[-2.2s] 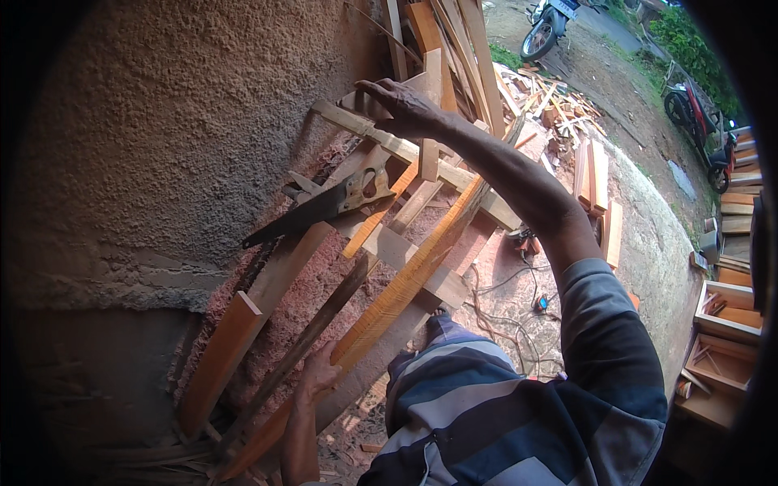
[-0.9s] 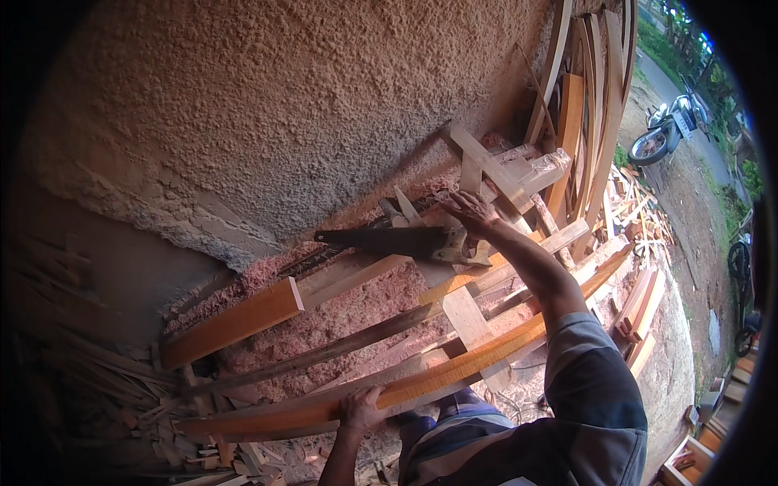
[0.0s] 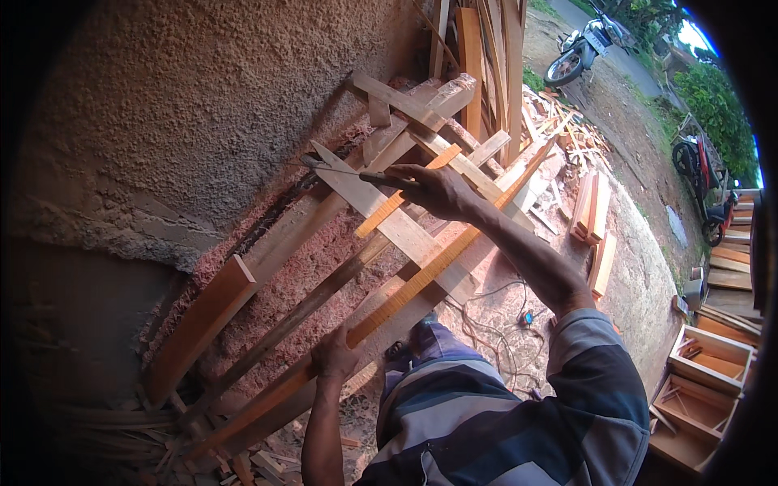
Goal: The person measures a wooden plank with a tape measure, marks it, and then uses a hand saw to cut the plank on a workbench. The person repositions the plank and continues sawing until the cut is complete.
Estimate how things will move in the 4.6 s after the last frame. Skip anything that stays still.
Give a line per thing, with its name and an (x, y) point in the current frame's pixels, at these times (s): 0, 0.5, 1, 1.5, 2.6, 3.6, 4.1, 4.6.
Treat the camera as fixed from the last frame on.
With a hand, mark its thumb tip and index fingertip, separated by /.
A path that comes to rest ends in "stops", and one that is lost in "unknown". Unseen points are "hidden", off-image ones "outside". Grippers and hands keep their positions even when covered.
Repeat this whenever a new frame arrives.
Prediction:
hand saw: (368, 177) (518, 257) (480, 278) (478, 281) (481, 280) (518, 317) (509, 313) (491, 296)
long orange plank with rough end: (395, 298) (378, 290) (378, 286) (383, 307) (379, 295) (371, 290) stops
left hand: (362, 344)/(349, 330) (351, 323)/(342, 308) (352, 330)/(335, 308) (425, 274)/(403, 259) (428, 238)/(407, 248) (418, 265)/(390, 243) stops
right hand: (401, 197)/(392, 173) (529, 333)/(549, 304) (510, 340)/(518, 310) (510, 337)/(515, 309) (508, 331)/(515, 305) (553, 378)/(560, 356) (540, 366)/(544, 341) (522, 351)/(526, 325)

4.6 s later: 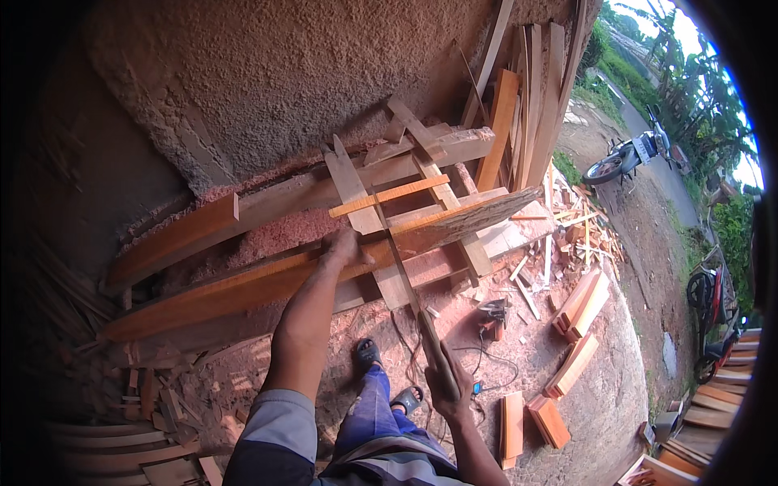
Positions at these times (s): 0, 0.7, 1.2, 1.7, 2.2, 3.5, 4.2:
hand saw: (413, 301) (424, 330) (422, 329) (421, 322) (424, 332) (391, 237) (425, 329)
right hand: (426, 372)/(438, 344) (439, 408)/(452, 382) (434, 403)/(451, 376) (436, 404)/(450, 378) (441, 411)/(453, 388) (398, 290)/(410, 261) (437, 400)/(450, 373)

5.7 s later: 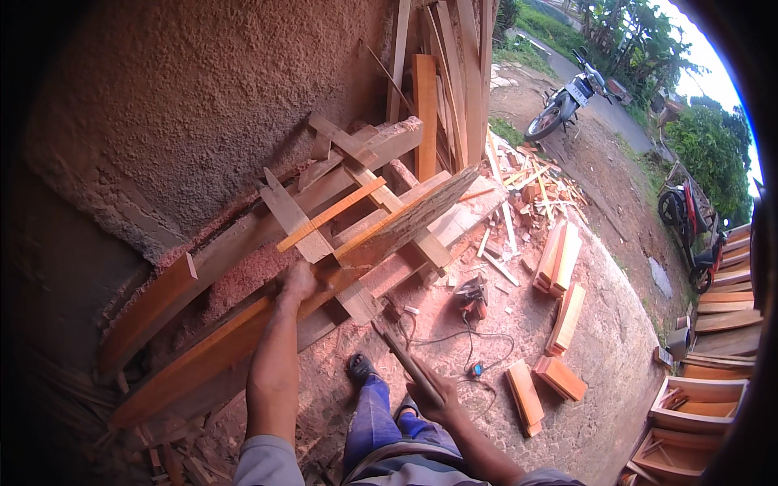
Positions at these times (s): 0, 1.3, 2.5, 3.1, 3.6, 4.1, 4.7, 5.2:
hand saw: (383, 334) (357, 286) (344, 265) (369, 303) (367, 298) (361, 293) (392, 333) (379, 319)
long orange plank with rough end: (292, 304) (275, 316) stops
right hand: (408, 388)/(412, 359) (387, 336)/(387, 311) (369, 318)/(371, 287) (404, 366)/(405, 342) (399, 360)/(401, 332) (393, 355)/(397, 326) (429, 399)/(433, 374) (414, 384)/(417, 358)

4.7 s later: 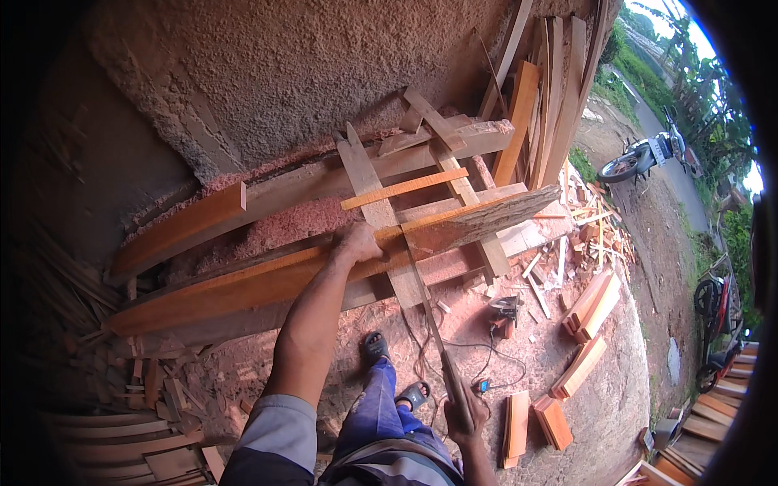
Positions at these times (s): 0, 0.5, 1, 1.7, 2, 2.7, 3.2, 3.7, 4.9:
hand saw: (433, 326) (425, 308) (423, 290) (439, 349) (409, 255) (413, 267) (437, 259) (453, 304) (473, 410)
long orange plank with rough end: (322, 265) (322, 266) (325, 269) (326, 268) (327, 275) (336, 277) (354, 280) (348, 268) (396, 278)
left hand: (381, 258)/(372, 239) (383, 259)/(370, 240) (384, 258)/(371, 239) (381, 259)/(372, 239) (386, 268)/(375, 251) (375, 264)/(374, 258) (401, 263)/(402, 257) (407, 259)/(398, 243) (358, 211)/(359, 205)
right hand: (445, 402)/(459, 379) (436, 382)/(449, 358) (432, 361)/(444, 334) (451, 425)/(461, 403) (419, 325)/(431, 298) (419, 329)/(430, 303) (445, 326)/(459, 301) (454, 366)/(470, 340) (467, 445)/(483, 426)

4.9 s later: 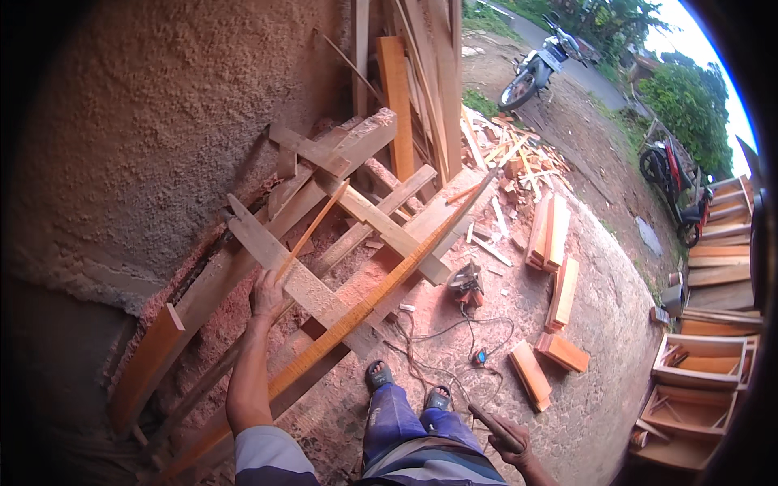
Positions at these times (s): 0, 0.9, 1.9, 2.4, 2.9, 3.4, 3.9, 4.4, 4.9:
hand saw: (477, 411) (465, 406) (370, 303) (371, 304) (369, 302) (372, 305) (376, 309) (385, 318) (383, 316)
long orange plank with rough end: (346, 324) (314, 338) stops
left hand: (279, 281)/(277, 275) (353, 319)/(334, 300) (347, 297)/(343, 295) (342, 295)/(342, 293) (341, 297)/(341, 293) stops
right hand: (488, 442)/(492, 421) (486, 447)/(490, 418) (401, 350)/(398, 322) (404, 353)/(402, 324) (407, 355)/(404, 326) (417, 366)/(415, 336) (420, 366)/(417, 338) stops

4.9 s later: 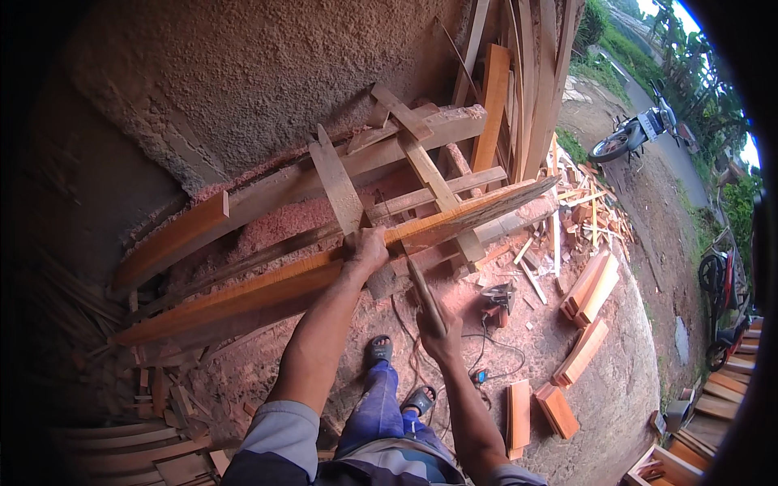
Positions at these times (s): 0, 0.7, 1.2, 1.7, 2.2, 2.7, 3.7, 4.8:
hand saw: (408, 261) (407, 257) (422, 289) (421, 291) (398, 241) (366, 240) (457, 65) hidden
long orange plank with rough end: (336, 267) (334, 263) (319, 259) (333, 256) (337, 236) (352, 230) (327, 267) (279, 275)
left hand: (379, 243)/(379, 236) (380, 241)/(379, 235) (385, 240)/(370, 222) (335, 286)/(347, 246) (318, 247)/(325, 232) (334, 245)/(334, 225) (315, 279)/(310, 261) (271, 282)/(275, 277)
right hand: (421, 331)/(431, 302) (417, 319)/(428, 292) (435, 365)/(454, 337) (432, 361)/(446, 340) (415, 319)/(431, 294) (391, 302)/(398, 274) (479, 147)/(455, 124) unknown

